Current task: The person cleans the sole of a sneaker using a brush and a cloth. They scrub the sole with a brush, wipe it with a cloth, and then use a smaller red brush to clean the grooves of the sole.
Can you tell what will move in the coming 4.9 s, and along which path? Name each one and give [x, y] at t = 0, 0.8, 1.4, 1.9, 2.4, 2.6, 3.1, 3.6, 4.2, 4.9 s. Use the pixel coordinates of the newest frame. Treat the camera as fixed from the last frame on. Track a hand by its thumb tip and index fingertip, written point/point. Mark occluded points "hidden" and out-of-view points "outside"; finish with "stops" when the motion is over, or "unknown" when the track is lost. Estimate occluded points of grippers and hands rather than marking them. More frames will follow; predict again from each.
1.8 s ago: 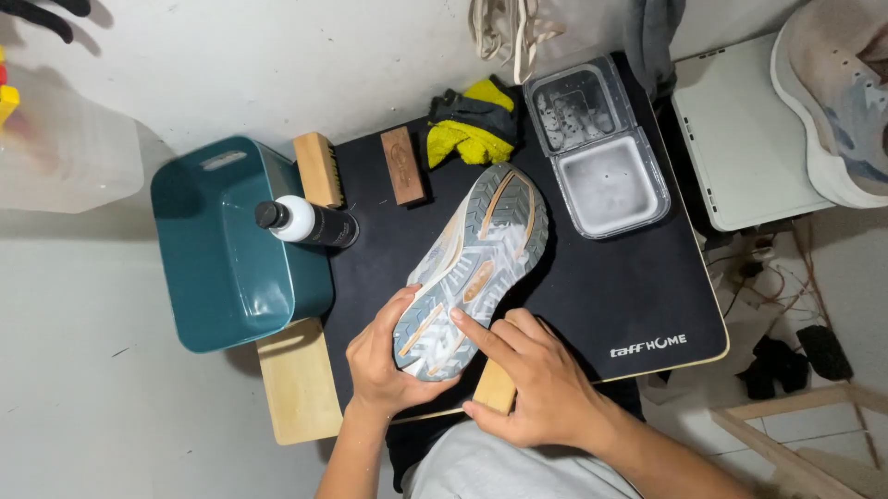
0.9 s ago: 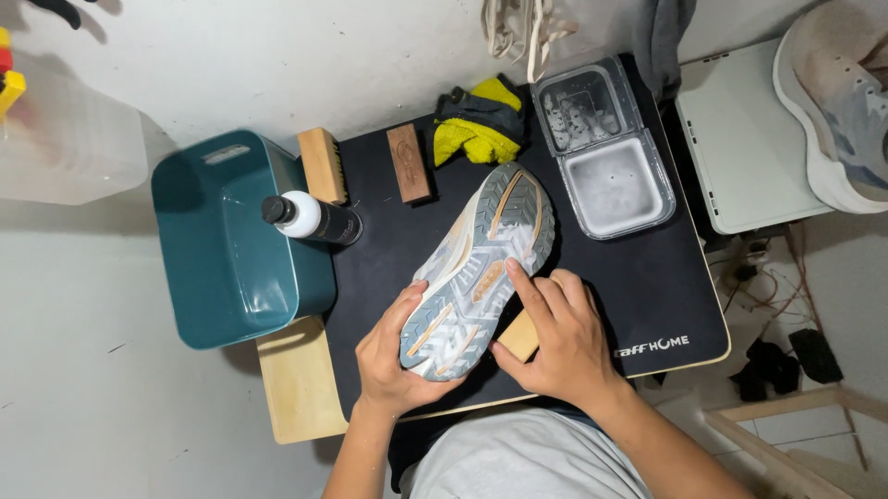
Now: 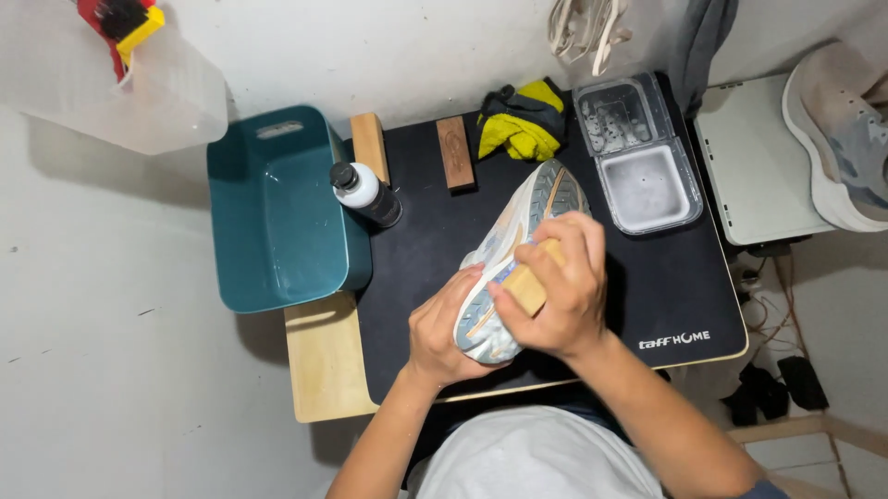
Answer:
sneaker with grey and orange sole: [511, 256] [515, 255] [532, 261] [539, 263] stops
wooden brush with blue bristles: [531, 281] [527, 275] [473, 363] [686, 167] [640, 166] [640, 167] [696, 164] [723, 175] [715, 180] [708, 183]
left hand: [526, 351]/[480, 276] [523, 347]/[475, 278] [509, 342]/[469, 282] [538, 353]/[485, 279] [524, 355]/[480, 276] [521, 355]/[480, 276] [523, 355]/[482, 276] [526, 352]/[482, 272] stops
right hand: [491, 286]/[520, 257] [487, 276]/[515, 250] [441, 393]/[447, 371] [659, 171]/[700, 149] [603, 164]/[672, 163] [608, 163]/[671, 163] [699, 168]/[710, 156] [744, 188]/[716, 163] [731, 186]/[714, 165] [718, 188]/[709, 168]

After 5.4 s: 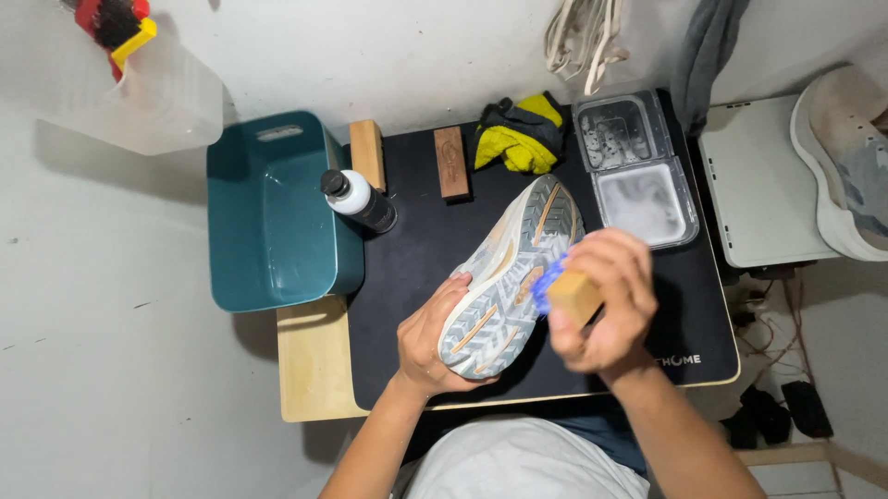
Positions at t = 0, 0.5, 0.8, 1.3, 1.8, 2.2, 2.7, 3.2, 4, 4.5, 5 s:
wooden brush with blue bristles: [569, 292] [457, 373] [509, 307] [444, 369] [463, 361] [492, 334] [516, 296] [462, 368] [461, 369] [490, 343] [533, 285]
left hand: [511, 374]/[465, 292] [493, 352]/[463, 300] [503, 378]/[463, 300] [463, 325]/[456, 297] [460, 369]/[458, 299] [490, 374]/[462, 300] [502, 369]/[466, 295] [457, 316]/[461, 293] [482, 350]/[461, 297] [482, 370]/[464, 297] [498, 360]/[463, 295]
right hand: [546, 318]/[566, 267] [436, 391]/[448, 350] [481, 323]/[497, 288] [413, 415]/[418, 386] [450, 383]/[454, 348] [464, 345]/[480, 318] [481, 304]/[500, 277] [437, 385]/[447, 350] [430, 405]/[433, 384] [464, 376]/[469, 359] [506, 283]/[521, 272]

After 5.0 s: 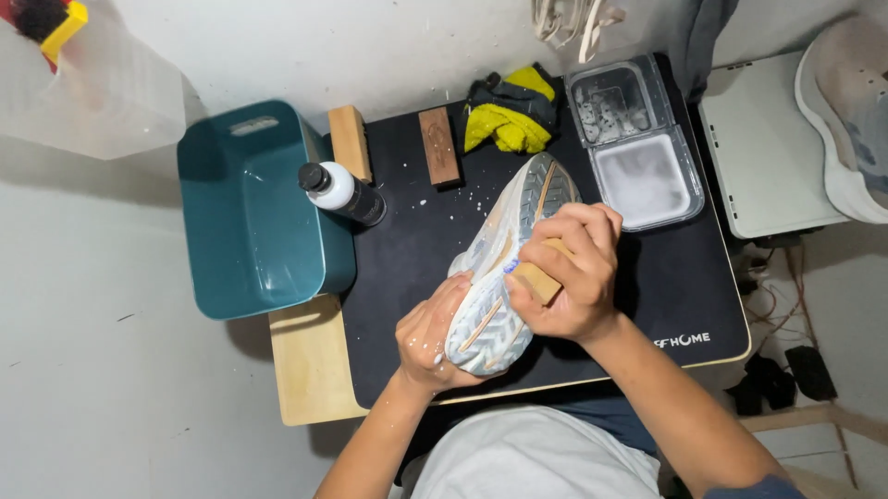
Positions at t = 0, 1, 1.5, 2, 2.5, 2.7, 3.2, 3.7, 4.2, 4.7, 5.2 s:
wooden brush with blue bristles: [538, 274] [475, 356] [529, 297] [514, 301] [460, 370] [516, 297] [509, 324] [478, 375] [499, 353] [539, 297] [519, 333]
left hand: [505, 356]/[464, 288] [461, 308]/[460, 289] [503, 373]/[465, 287] [499, 378]/[466, 290] [453, 310]/[460, 291] [491, 358]/[458, 288] [505, 369]/[466, 293] [490, 349]/[463, 298] [476, 327]/[470, 299] [506, 378]/[469, 296] [504, 384]/[471, 297]
right hand: [509, 274]/[525, 260] [438, 405]/[451, 393] [502, 311]/[511, 289] [481, 315]/[496, 291] [430, 429]/[433, 403] [492, 305]/[503, 285] [480, 338]/[495, 313] [443, 421]/[447, 402] [457, 402]/[473, 386] [509, 307]/[521, 288] [479, 355]/[494, 328]

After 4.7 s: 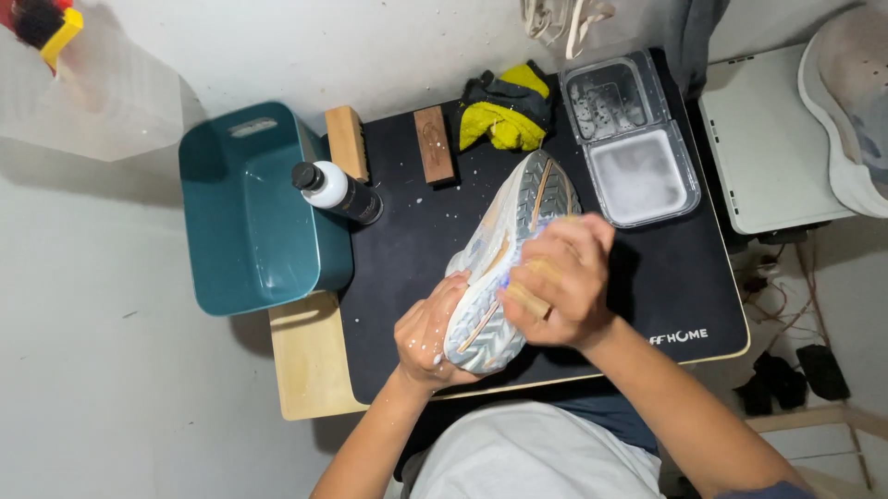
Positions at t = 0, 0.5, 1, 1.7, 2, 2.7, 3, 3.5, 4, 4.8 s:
wooden brush with blue bristles: [530, 290] [509, 326] [474, 368] [506, 322] [526, 294] [494, 332] [478, 355] [495, 348] [543, 285] [560, 239]
left hand: [500, 370]/[464, 289] [498, 377]/[466, 291] [461, 309]/[464, 289] [468, 337]/[459, 287] [471, 327]/[459, 293] [483, 360]/[459, 288] [452, 319]/[460, 288] [459, 351]/[451, 291] [503, 375]/[451, 289] [486, 388]/[442, 294]
right hand: [500, 299]/[513, 281] [469, 346]/[485, 320] [438, 438]/[443, 410] [469, 339]/[478, 324] [489, 310]/[500, 290] [450, 383]/[456, 374] [436, 411]/[448, 385] [455, 407]/[462, 390] [505, 292]/[516, 284] [525, 235]/[540, 226]

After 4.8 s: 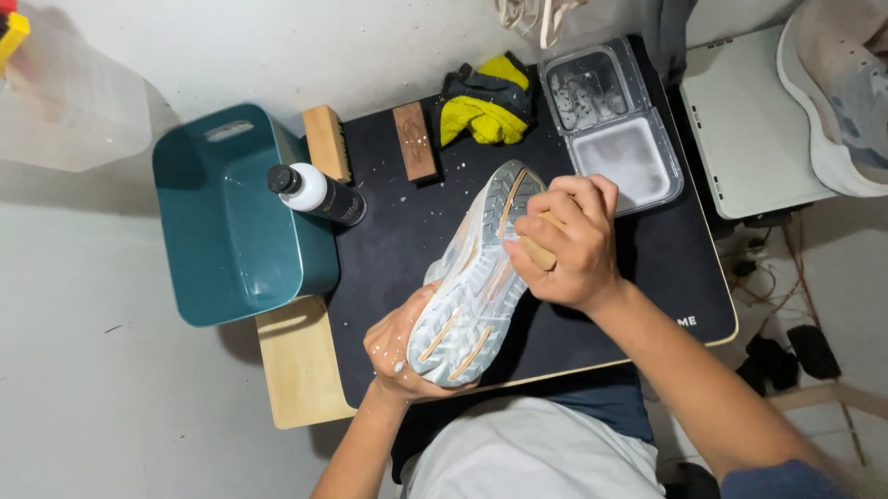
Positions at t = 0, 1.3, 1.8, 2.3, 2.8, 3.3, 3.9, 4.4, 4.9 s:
sneaker with grey and orange sole: [476, 274] [440, 308] [426, 323] [420, 314] [442, 310] [447, 302] stops
wooden brush with blue bristles: [540, 245] [643, 273] [638, 278] stops
yellow and grey cloth: [484, 103] [484, 103] [484, 103] [504, 253] [497, 281] [523, 277] [522, 316] [458, 313] [536, 344]
left hand: [474, 398]/[427, 305] [433, 421]/[379, 328] [425, 436]/[368, 340] [422, 422]/[373, 331] [436, 416]/[391, 328] [442, 417]/[395, 329] [441, 406]/[398, 324] [446, 402]/[400, 328] [456, 404]/[393, 326]
right hand: [506, 243]/[521, 233] [628, 292]/[670, 268] [476, 155]/[480, 99] [488, 270]/[522, 228] [493, 276]/[494, 230] [533, 254]/[540, 202] [542, 333]/[525, 313] [471, 329]/[458, 286] [566, 347]/[544, 327]

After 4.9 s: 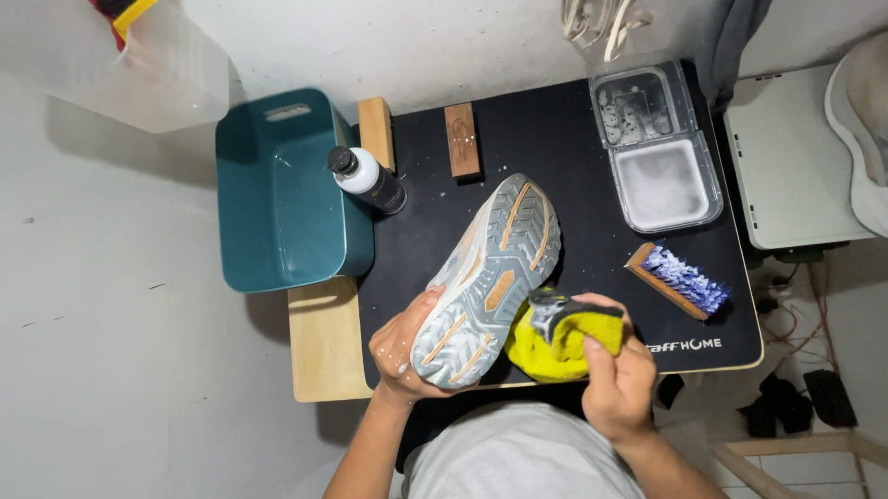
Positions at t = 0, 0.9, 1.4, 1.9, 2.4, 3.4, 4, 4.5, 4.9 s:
sneaker with grey and orange sole: [487, 281] [493, 259] [501, 241] [497, 252] [499, 244] [509, 249] [503, 255] [489, 274] [487, 293]
yellow and grey cloth: [561, 334] [478, 335] [481, 309] [566, 300] [488, 310] [518, 310] [513, 327] [478, 359] [495, 382]
left hand: [481, 379]/[427, 299] [463, 359]/[439, 294] [466, 327]/[454, 278] [494, 345]/[448, 273] [477, 351]/[459, 278] [485, 369]/[478, 288] [472, 367]/[471, 292] [443, 327]/[450, 289] [460, 358]/[450, 306]
right hand: [593, 338]/[572, 318] [483, 379]/[457, 338] [526, 330]/[480, 291] [596, 308]/[585, 283] [523, 314]/[506, 277] [540, 299]/[525, 284] [528, 368]/[516, 320] [481, 403]/[464, 355] [494, 438]/[485, 377]

